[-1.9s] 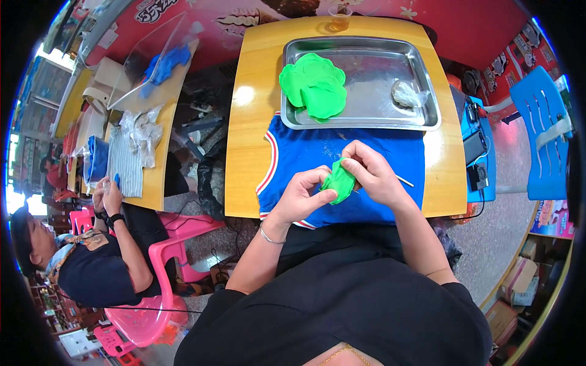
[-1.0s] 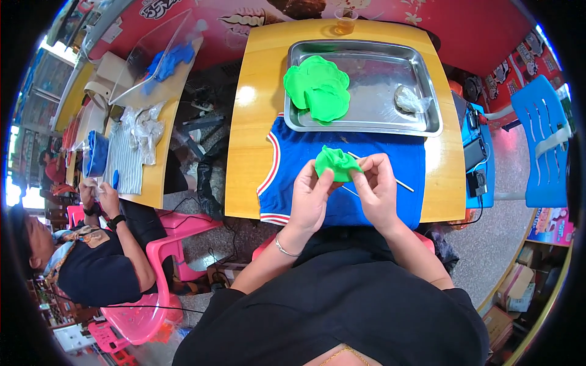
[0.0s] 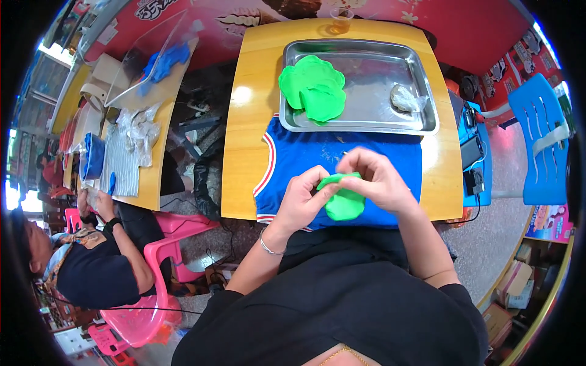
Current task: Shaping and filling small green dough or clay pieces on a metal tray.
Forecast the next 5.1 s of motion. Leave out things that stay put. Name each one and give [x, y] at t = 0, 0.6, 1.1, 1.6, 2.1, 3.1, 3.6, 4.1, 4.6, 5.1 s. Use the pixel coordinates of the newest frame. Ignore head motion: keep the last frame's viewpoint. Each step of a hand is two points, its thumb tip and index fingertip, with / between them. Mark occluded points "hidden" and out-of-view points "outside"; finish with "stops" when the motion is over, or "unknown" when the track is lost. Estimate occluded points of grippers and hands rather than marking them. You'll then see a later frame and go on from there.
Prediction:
green fabric pouch: [343, 198] [316, 171] [316, 172] [331, 178] [328, 181] [325, 180] [344, 174] [345, 174] [343, 174] [331, 169]
wooden stick: [380, 166] [369, 155] [356, 180] [350, 188] [350, 192] hidden hidden hidden hidden [353, 183]
left hand: [339, 183]/[331, 188] [305, 156]/[309, 154] [308, 156]/[312, 151] [333, 172]/[342, 167] [319, 178]/[336, 160] [297, 168]/[319, 147] [324, 169]/[329, 162] [325, 171]/[326, 168] [324, 175]/[327, 163] [312, 167]/[316, 158]
right hand: [351, 166]/[353, 159] [386, 168]/[386, 160] [375, 184]/[375, 178] [354, 187]/[355, 180] [351, 188]/[351, 184] [346, 190]/[347, 186] [350, 187]/[351, 184] [356, 183]/[357, 180] stops

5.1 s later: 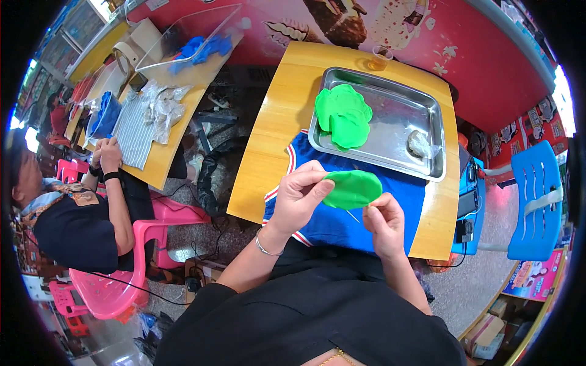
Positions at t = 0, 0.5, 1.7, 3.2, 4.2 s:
green fabric pouch: [353, 189] [339, 194] [342, 190] [320, 201] [348, 226]
wooden stick: [368, 206] [357, 204] [368, 199] [391, 217] [391, 217]
small clear plastic bag of filling: [421, 145] [421, 145] [421, 145] [421, 145] [359, 205]
left hand: [336, 184]/[341, 177] [337, 187]/[340, 179] [319, 164]/[331, 170] [319, 172]/[324, 180] [367, 213]/[370, 197]
right hand: [368, 209]/[369, 206] [360, 206]/[361, 203] [370, 205]/[371, 202] [464, 159]/[464, 154] [373, 192]/[371, 182]

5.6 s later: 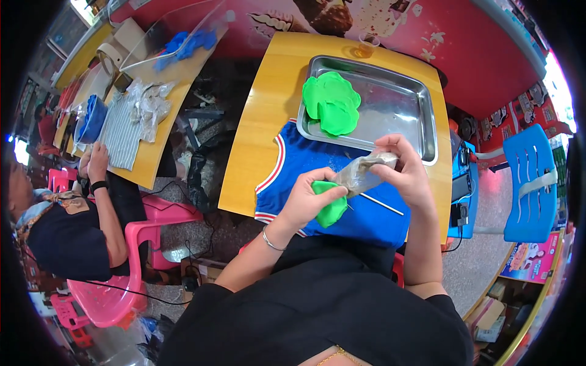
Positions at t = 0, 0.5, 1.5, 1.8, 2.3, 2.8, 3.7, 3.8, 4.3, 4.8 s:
green fabric pouch: [330, 205] [322, 201] [345, 225] [337, 226] [335, 215] [345, 230] [340, 221] [337, 221] [336, 216] [352, 230]
small clear plastic bag of filling: [363, 172] [358, 175] [363, 180] [357, 185] [354, 185] [367, 190] [361, 187] [361, 189] [359, 175] [339, 192]
left hand: [349, 191]/[347, 181] [332, 169]/[334, 174] [359, 204]/[362, 186] [355, 189]/[358, 180] [349, 185]/[354, 180] [361, 198]/[364, 193] [354, 184]/[363, 182] [354, 184]/[362, 185] [356, 197]/[353, 178] [357, 183]/[366, 183]
right hand: [375, 168]/[376, 145] [379, 156]/[381, 149] [387, 142]/[381, 156] [379, 161]/[373, 165] [373, 160]/[368, 170] [377, 155]/[374, 171] [381, 185]/[380, 152] [367, 218]/[373, 156] [369, 189]/[372, 181] [352, 207]/[357, 200]

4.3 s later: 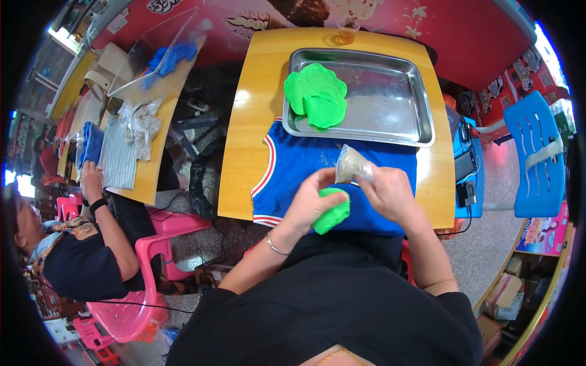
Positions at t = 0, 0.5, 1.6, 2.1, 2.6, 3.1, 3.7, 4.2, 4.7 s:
green fabric pouch: [332, 211] [349, 225] [325, 230] [331, 217] [342, 220] [334, 186] [336, 186] [338, 193] [338, 191]
small clear plastic bag of filling: [353, 167] [335, 185] [318, 186] [312, 180] [331, 174] [379, 174] [367, 171] [362, 174] [366, 178]
thin metal needle: hidden hidden [349, 165] [352, 153] stops
left hand: [350, 190]/[346, 170] [349, 176]/[359, 175] [337, 183]/[327, 198] [321, 167]/[346, 170] [352, 192]/[342, 162] [335, 181]/[333, 170] [345, 184]/[343, 179] [344, 179]/[345, 181] [344, 177]/[344, 181]
right hand: [363, 180]/[365, 171] [348, 200]/[353, 192] [361, 165]/[357, 162] [361, 167]/[363, 156] [346, 184]/[349, 175] [376, 181]/[382, 157] [361, 181]/[370, 154] [357, 184]/[369, 172] [357, 185]/[366, 159]

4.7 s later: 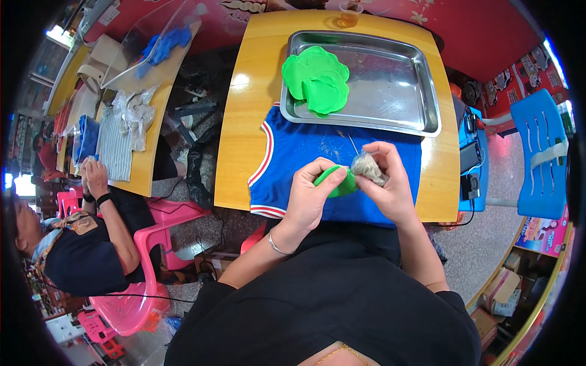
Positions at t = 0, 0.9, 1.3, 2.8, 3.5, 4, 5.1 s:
small clear plastic bag of filling: [368, 169] [370, 177] [371, 177] [362, 188] [368, 173] [369, 181] [372, 171]
left hand: [345, 168]/[345, 172] [345, 165]/[347, 167] [349, 168]/[350, 171] [347, 170]/[348, 170] [352, 180]/[347, 158] [359, 190]/[355, 169] [348, 165]/[352, 166]
right hand: [359, 176]/[368, 149] [362, 176]/[366, 167] [362, 178]/[363, 172] [360, 187]/[358, 179] [362, 179]/[367, 164] [368, 183]/[367, 173] [369, 169]/[372, 164]

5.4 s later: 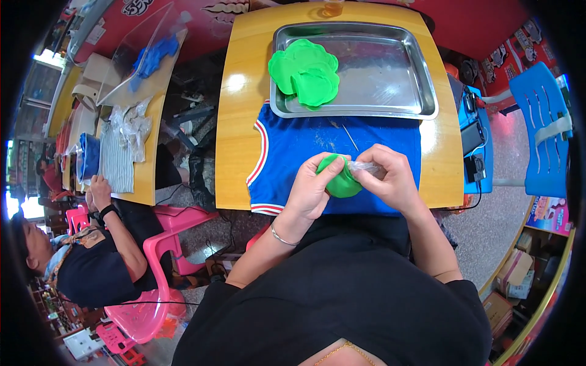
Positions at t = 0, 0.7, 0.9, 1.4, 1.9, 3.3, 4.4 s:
green fabric pouch: [341, 178] [339, 170] [337, 163] [330, 161] [334, 179] [340, 179] [341, 179]
small clear plastic bag of filling: [364, 168] [366, 167] [363, 168] [353, 164] [360, 176] [361, 174] [358, 167]
left hand: [342, 157]/[348, 157] [359, 168]/[358, 159] [352, 163]/[345, 150] [339, 154]/[332, 139] [343, 184]/[334, 166] [340, 171]/[340, 169] [343, 173]/[343, 168]
right hand: [362, 163]/[365, 162] [353, 166]/[365, 159] [356, 160]/[362, 152] [356, 176]/[356, 144] [359, 178]/[362, 171] [366, 175]/[362, 154] [364, 173]/[361, 156]

